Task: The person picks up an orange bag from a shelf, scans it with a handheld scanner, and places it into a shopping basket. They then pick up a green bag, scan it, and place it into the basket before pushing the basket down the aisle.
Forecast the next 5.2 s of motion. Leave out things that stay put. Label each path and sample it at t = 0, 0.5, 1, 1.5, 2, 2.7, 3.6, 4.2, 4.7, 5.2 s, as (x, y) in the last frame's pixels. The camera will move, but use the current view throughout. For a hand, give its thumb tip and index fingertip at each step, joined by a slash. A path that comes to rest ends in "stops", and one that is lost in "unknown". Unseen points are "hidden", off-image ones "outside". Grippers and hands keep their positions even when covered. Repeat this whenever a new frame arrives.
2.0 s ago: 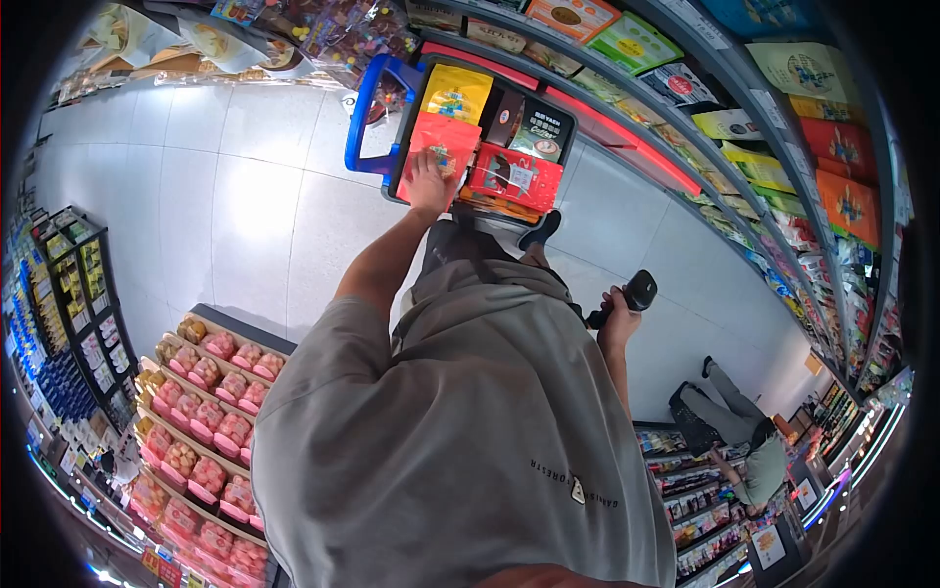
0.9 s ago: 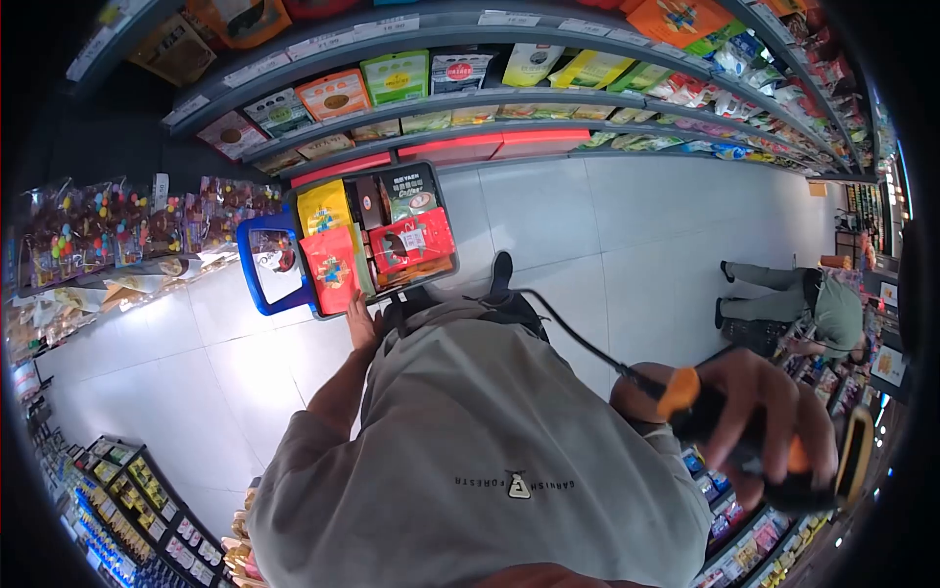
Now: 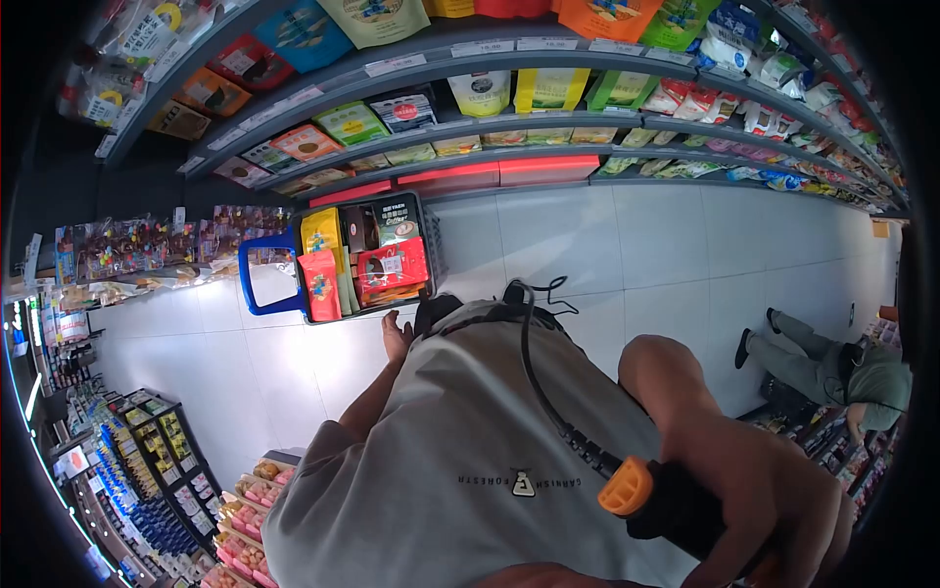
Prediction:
black and orange handheld barcode scanner: (705, 522) (688, 535) (716, 481) (866, 280) (794, 177) (780, 186) (753, 179) (742, 177) (730, 174) (700, 161)
orange tea pouch: (607, 16) (607, 16) (607, 16) (607, 16) (607, 16) (613, 2) (602, 1) outside outside (437, 10)
left hand: (407, 325)/(395, 311) (412, 309)/(402, 294) (399, 301)/(392, 286) (446, 241)/(439, 230) (573, 9)/outside outside outside outside outside (408, 37)/(404, 34)

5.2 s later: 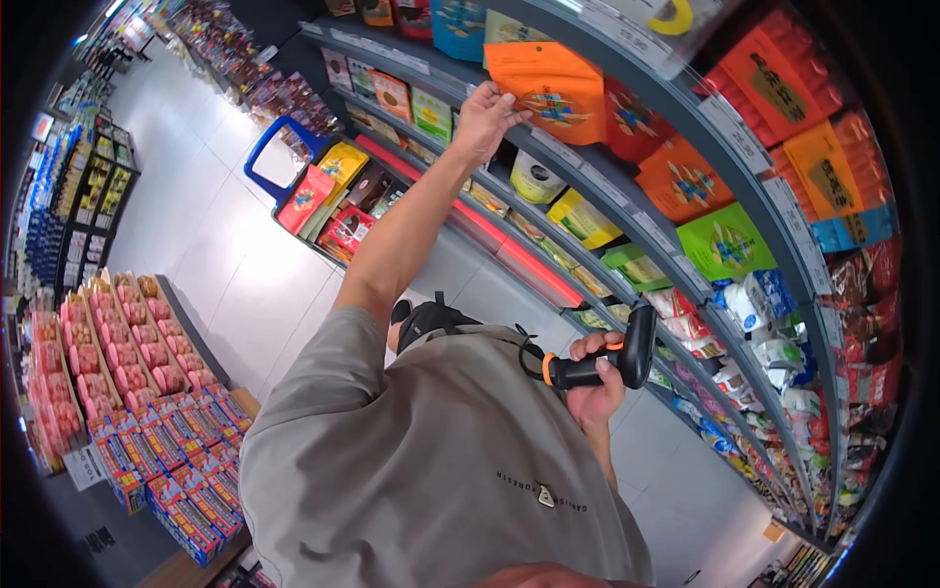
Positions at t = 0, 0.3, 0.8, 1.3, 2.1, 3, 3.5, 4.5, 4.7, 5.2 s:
black and orange handheld barcode scanner: (621, 360) (584, 330) (524, 299) (469, 273) (438, 249) (318, 297) (330, 299) (293, 309) (340, 292) (387, 295)
orange tea pouch: (548, 93) (486, 80) (394, 156) (383, 195) (343, 176) (262, 213) (265, 214) (270, 219) (301, 221) (335, 202)
left hand: (511, 93)/(512, 88) (456, 84)/(458, 77) (371, 166)/(377, 148) (351, 223)/(359, 212) (316, 205)/(325, 195) (293, 193)/(321, 188) (305, 202)/(315, 211) (301, 206)/(315, 213) (319, 216)/(326, 224) (309, 217)/(322, 220)
right hand: (600, 366)/(611, 337) (564, 335)/(570, 307) (499, 301)/(511, 270) (444, 268)/(457, 247) (398, 246)/(430, 217) (312, 287)/(311, 265) (311, 300)/(317, 280) (270, 354)/(282, 328) (307, 314)/(325, 285) (354, 282)/(383, 266)

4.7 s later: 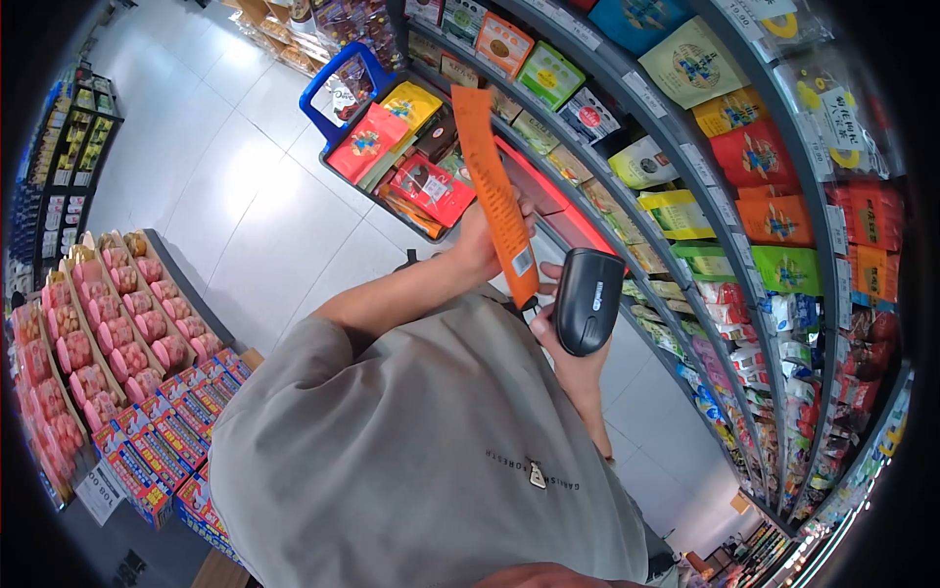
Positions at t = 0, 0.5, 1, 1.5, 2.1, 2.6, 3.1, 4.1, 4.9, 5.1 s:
black and orange handheld barcode scanner: (586, 301) (626, 305) (633, 298) (638, 302) (638, 304) (584, 238) (538, 224) (473, 207) (470, 198) (473, 197)
orange tea pouch: (493, 196) (573, 192) (578, 213) (563, 265) (561, 305) (492, 229) (458, 200) (424, 192) (421, 187) (426, 183)
left hand: (510, 191)/(519, 203) (509, 193)/(525, 200) (537, 242)/(531, 238) (538, 279)/(531, 260) (501, 296)/(525, 290) (456, 224)/(473, 220) (431, 200)/(439, 199) (396, 192)/(391, 190) (393, 187)/(389, 179) (397, 189)/(399, 168)
right hand: (532, 322)/(552, 288) (586, 287)/(614, 273) (610, 286)/(628, 263) (611, 307)/(630, 276) (614, 320)/(629, 290) (561, 245)/(575, 229) (514, 229)/(523, 223) (454, 212)/(461, 214) (450, 202)/(461, 203) (453, 203)/(462, 203)

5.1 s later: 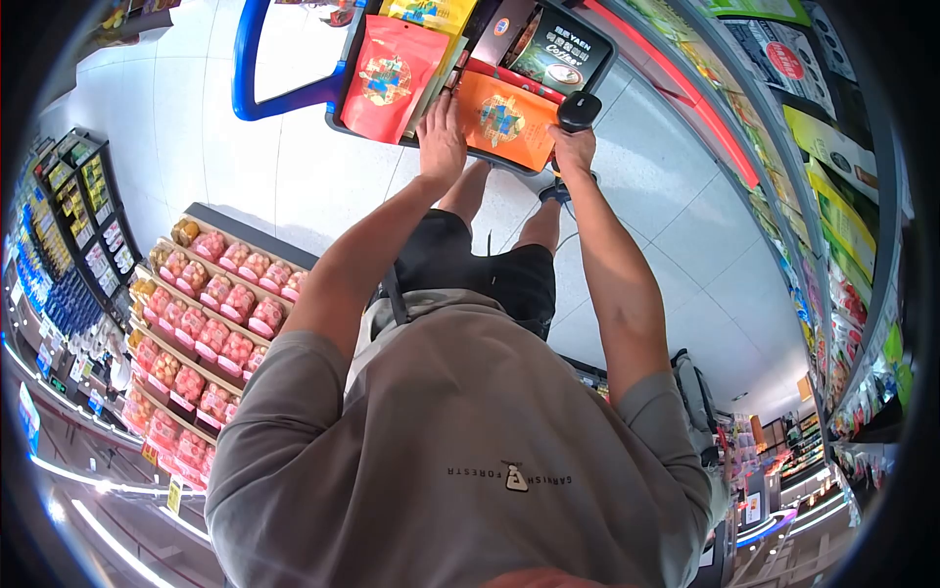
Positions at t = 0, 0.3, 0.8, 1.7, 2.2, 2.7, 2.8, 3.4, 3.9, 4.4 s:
black and orange handheld barcode scanner: (577, 115) (580, 119) (586, 128) (623, 270) (640, 305) (664, 330) (666, 333) (682, 327) (688, 325) (691, 325)
orange tea pouch: (505, 121) (503, 119) (508, 116) (494, 102) stops
left hand: (460, 132)/(452, 99) (467, 143)/(460, 105) (470, 140)/(469, 101) (507, 182)/(512, 158) (597, 219)/(602, 206) (860, 325)/(872, 314) (883, 347)/(895, 337) unknown
right hand: (549, 126)/(561, 122) (551, 126)/(563, 123) (558, 135)/(568, 132) (603, 271)/(610, 273) (621, 306)/(624, 304) (649, 327)/(650, 330) (650, 330)/(651, 331) (671, 324)/(668, 325) (675, 321)/(673, 323) (678, 322)/(676, 324)

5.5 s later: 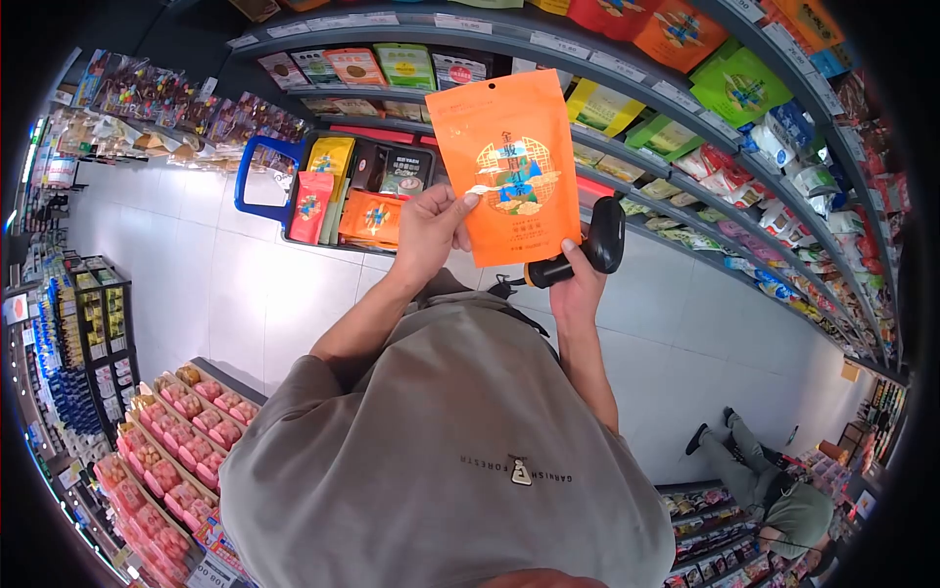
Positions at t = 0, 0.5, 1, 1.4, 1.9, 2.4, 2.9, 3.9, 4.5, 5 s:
black and orange handheld barcode scanner: (593, 245) (436, 290) (294, 336) (275, 332) (326, 312) (390, 252) (468, 190) (452, 181) (469, 177) (391, 267)
orange tea pouch: (508, 169) (352, 198) (268, 239) (253, 240) (275, 239) (321, 224) (372, 211) (347, 202) (351, 177) (291, 262)
left hand: (474, 194)/(471, 207) (359, 192)/(378, 189) (266, 215)/(298, 220) (252, 218)/(277, 226) (274, 220)/(306, 215) (330, 218)/(341, 216) (334, 246)/(345, 245) (348, 265)/(330, 233) (350, 244)/(321, 208) (308, 245)/(331, 245)
right hand: (568, 244)/(578, 220) (387, 290)/(406, 262) (281, 343)/(277, 318) (264, 338)/(261, 315) (310, 327)/(307, 302) (360, 284)/(362, 240) (440, 216)/(449, 189) (418, 218)/(428, 181) (421, 211)/(436, 176) (369, 312)/(360, 277)

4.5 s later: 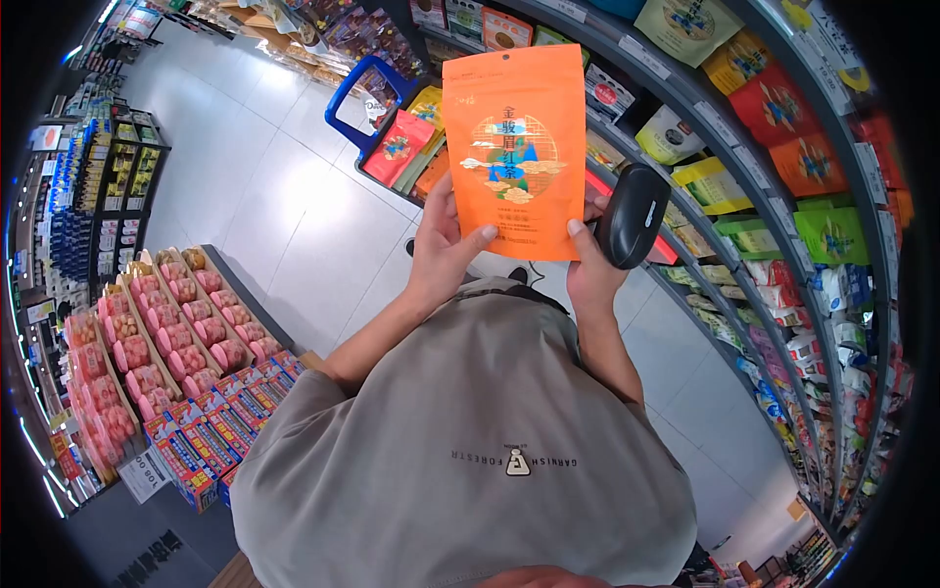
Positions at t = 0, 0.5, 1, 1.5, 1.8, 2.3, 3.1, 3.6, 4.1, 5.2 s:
black and orange handheld barcode scanner: (632, 218) (546, 272) (476, 322) (460, 322) (462, 313) (598, 227) (600, 226) (567, 204) (531, 219) (497, 195)
orange tea pouch: (515, 154) (409, 209) (357, 204) (351, 211) (348, 217) (488, 226) (545, 243) (502, 206) (474, 206) (454, 183)
left hand: (492, 222)/(470, 170) (438, 200)/(464, 212) (408, 185)/(424, 193) (399, 190)/(416, 197) (392, 198)/(411, 205) (444, 199)/(449, 203) (512, 219)/(517, 214) (457, 215)/(470, 208) (429, 203)/(437, 199) (420, 180)/(420, 178)
right hand: (573, 224)/(600, 198) (499, 305)/(506, 268) (481, 373)/(477, 317) (463, 375)/(463, 321) (460, 370)/(461, 324) (577, 232)/(596, 189) (562, 253)/(578, 221) (537, 217)/(551, 201) (510, 232)/(516, 226) (479, 204)/(490, 203)

